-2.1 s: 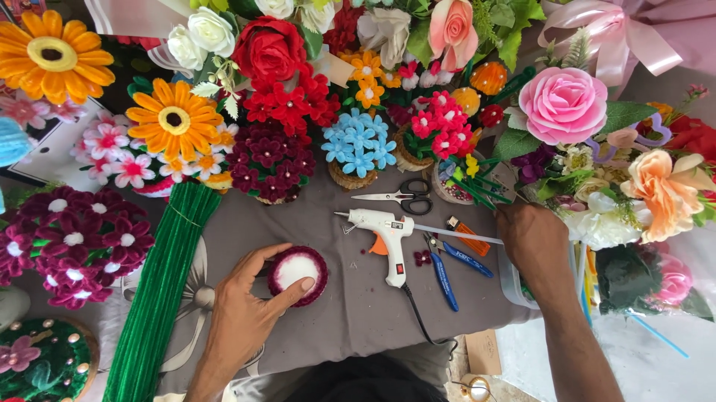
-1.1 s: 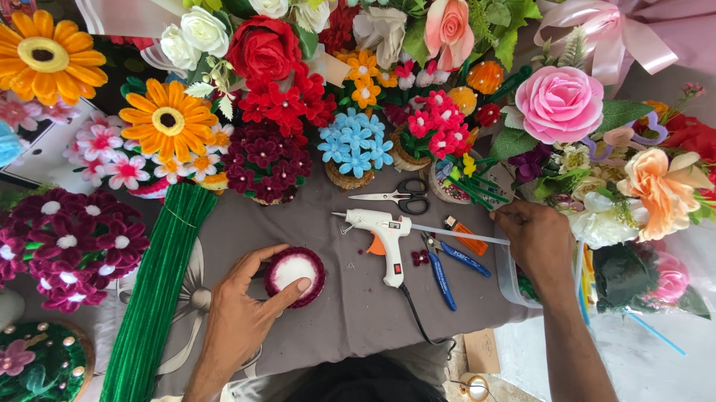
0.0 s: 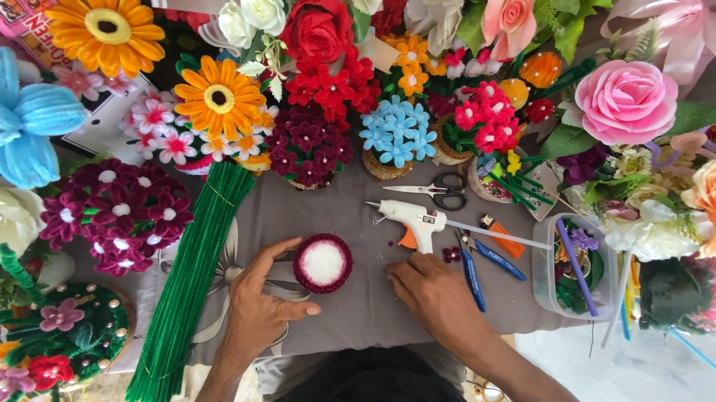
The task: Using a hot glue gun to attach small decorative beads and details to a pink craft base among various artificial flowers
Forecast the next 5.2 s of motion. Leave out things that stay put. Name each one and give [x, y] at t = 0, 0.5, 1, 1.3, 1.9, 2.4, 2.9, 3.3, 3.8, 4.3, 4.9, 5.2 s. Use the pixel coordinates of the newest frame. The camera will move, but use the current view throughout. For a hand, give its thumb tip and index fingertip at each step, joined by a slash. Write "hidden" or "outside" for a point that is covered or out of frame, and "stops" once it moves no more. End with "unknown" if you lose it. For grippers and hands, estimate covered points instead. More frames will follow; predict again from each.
left hand: [317, 310]/[294, 243] [303, 321]/[271, 265] [296, 315]/[261, 266] [295, 316]/[261, 264] [296, 316]/[262, 266] [297, 316]/[263, 264] [297, 314]/[264, 267] [290, 315]/[260, 284] [370, 319]/[382, 315] [375, 328]/[382, 326] [379, 316]/[385, 307] [379, 315]/[384, 311]
right hand: [394, 278]/[392, 270] [470, 253]/[468, 242] [529, 224]/[536, 207] [529, 223]/[535, 219] [539, 224]/[533, 217] [540, 221]/[536, 215] [546, 221]/[546, 217] [458, 275]/[452, 266] [376, 329]/[376, 306] [377, 341]/[378, 320] [391, 323]/[384, 311] [386, 325]/[391, 309]

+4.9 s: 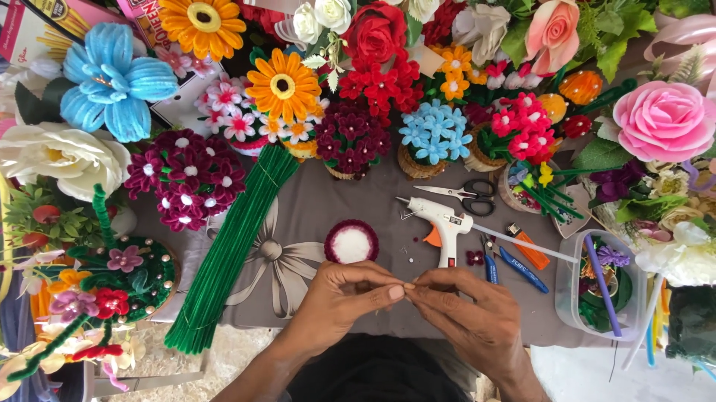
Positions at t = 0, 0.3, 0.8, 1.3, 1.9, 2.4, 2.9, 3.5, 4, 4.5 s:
white hot glue gun: [444, 220] [444, 220] [444, 222] [454, 222] [519, 270] [497, 266] stops
small pearl bead: [403, 288] [404, 289] [376, 274] [361, 260] [403, 224] [419, 211] stops
left hand: [402, 293]/[408, 288] [402, 292]/[407, 291] [371, 276]/[382, 274] [355, 263]/[364, 260] [396, 228]/[407, 224] [414, 212]/[423, 207] [415, 208]/[422, 204] [416, 211]/[423, 207] stops
right hand: [412, 300]/[408, 287] [407, 303]/[414, 288] [433, 254]/[457, 261] [447, 261]/[461, 262] [494, 296]/[506, 254] [489, 282]/[485, 262] [489, 281]/[482, 262] [483, 283]/[486, 265] stops

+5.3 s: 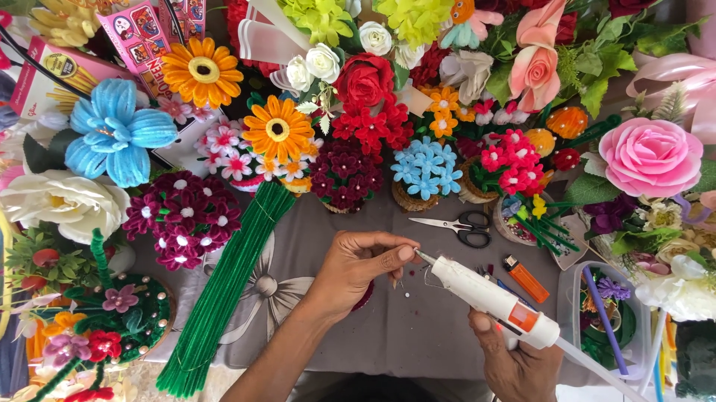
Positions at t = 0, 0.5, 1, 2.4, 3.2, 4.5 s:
pink pipe-cleaner pot with maroon rim: [364, 295] [364, 295] [364, 295] [364, 295] [364, 295] [355, 327]
white hot glue gun: [490, 300] [489, 300] [522, 284] [432, 251] [426, 254] [426, 254]
small pearl bead: [415, 249] [414, 249] [375, 243] [344, 275] [345, 276] [377, 244]
left hand: [409, 252]/[418, 246] [408, 250]/[418, 246] [371, 249]/[379, 239] [338, 278]/[346, 272] [341, 280]/[349, 278] [369, 253]/[380, 241]
right hand: [480, 320]/[486, 305] [480, 319]/[485, 303] [497, 298]/[486, 308] [422, 259]/[459, 301] [376, 318]/[391, 276] [334, 374]/[356, 282]

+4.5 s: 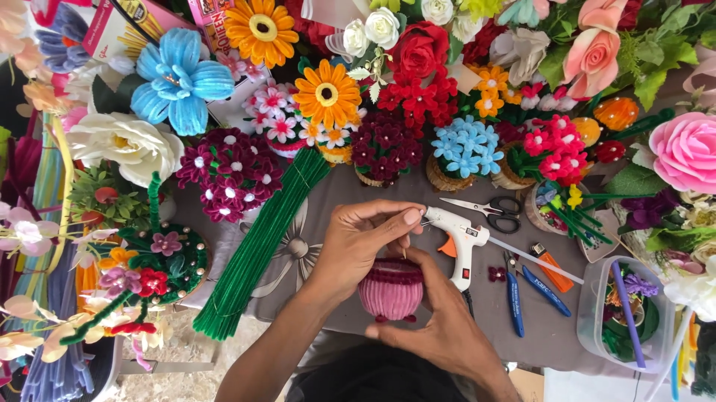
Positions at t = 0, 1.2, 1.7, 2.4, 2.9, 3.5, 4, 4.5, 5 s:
pink pipe-cleaner pot with maroon rim: [390, 289] [486, 292] [480, 283] [477, 276] [476, 275] [477, 275] [477, 271] [461, 258] [470, 246]
small pearl bead: [422, 211] hidden hidden hidden hidden hidden [468, 271] [455, 261] [470, 252]
left hand: [414, 218]/[424, 209] [443, 289]/[466, 280] [447, 284]/[465, 276] [438, 278]/[463, 267] [436, 276]/[461, 272] [447, 277]/[460, 280] [459, 273]/[455, 241] [335, 176]/[301, 139] [292, 183]/[308, 170]
right hand: [368, 330]/[392, 248] [472, 313]/[484, 262] [463, 306]/[479, 255] [461, 294]/[474, 248] [460, 292]/[472, 248] [457, 293]/[469, 249] [461, 291]/[475, 242] [451, 277]/[467, 230] [459, 265]/[479, 219]

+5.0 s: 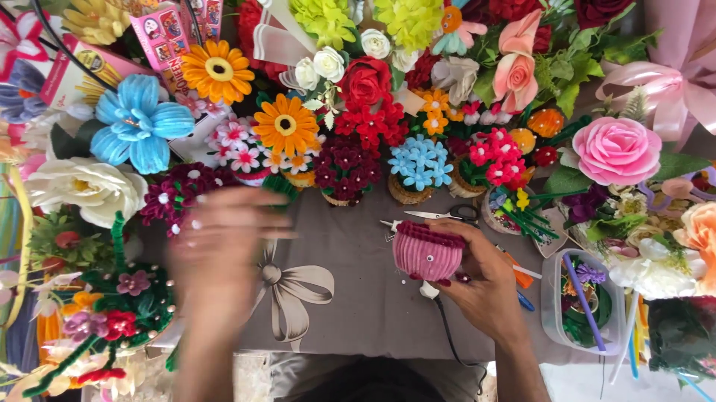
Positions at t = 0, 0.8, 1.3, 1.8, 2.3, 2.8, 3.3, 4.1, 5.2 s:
pink pipe-cleaner pot with maroon rim: [427, 252] [405, 220] [406, 217] [404, 217] [402, 217] [403, 218] [404, 219] [403, 221] [412, 279]
small pearl bead: [430, 258] [404, 229] [405, 227] hidden hidden hidden hidden hidden [399, 289]
left hand: [253, 209]/[270, 196] [376, 176]/[409, 179] [379, 176]/[411, 175] [379, 177]/[408, 177] [378, 179]/[404, 179] [381, 180]/[408, 180] [380, 180]/[408, 181] [382, 182]/[411, 184] [424, 238]/[446, 233]
right hand: [422, 272]/[434, 226] [419, 252]/[434, 189] [414, 226]/[418, 188] [408, 225]/[413, 188] [402, 231]/[412, 188] [403, 232]/[411, 192] [402, 235]/[413, 192] [405, 236]/[413, 194] [430, 253]/[422, 232]

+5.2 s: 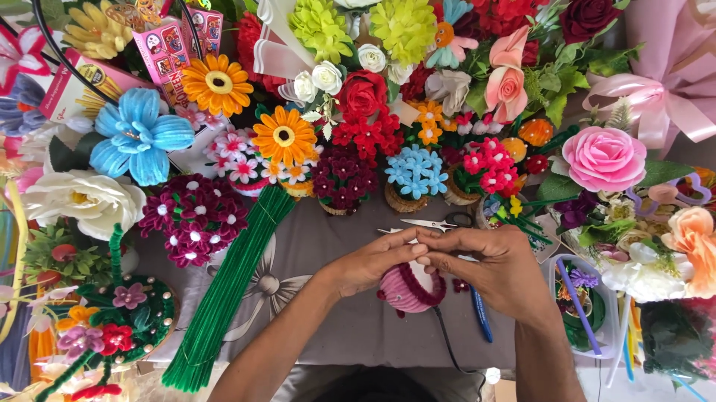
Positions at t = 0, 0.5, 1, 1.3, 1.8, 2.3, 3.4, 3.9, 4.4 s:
pink pipe-cleaner pot with maroon rim: [412, 287] [408, 274] [398, 246] [390, 237] [393, 234] [393, 232] [405, 254] [401, 262] [373, 266]
small pearl bead: [399, 297] [396, 286] [392, 254] [385, 248] [391, 249] hidden hidden hidden hidden
left hand: [423, 246]/[443, 241] [411, 230]/[437, 245] [367, 205]/[422, 219] [359, 195]/[411, 204] [366, 192]/[408, 201] [370, 194]/[407, 198] [396, 235]/[418, 223] [411, 243]/[421, 234] [362, 248]/[384, 243]
right hand: [429, 261]/[421, 240] [610, 287]/[620, 255] unknown

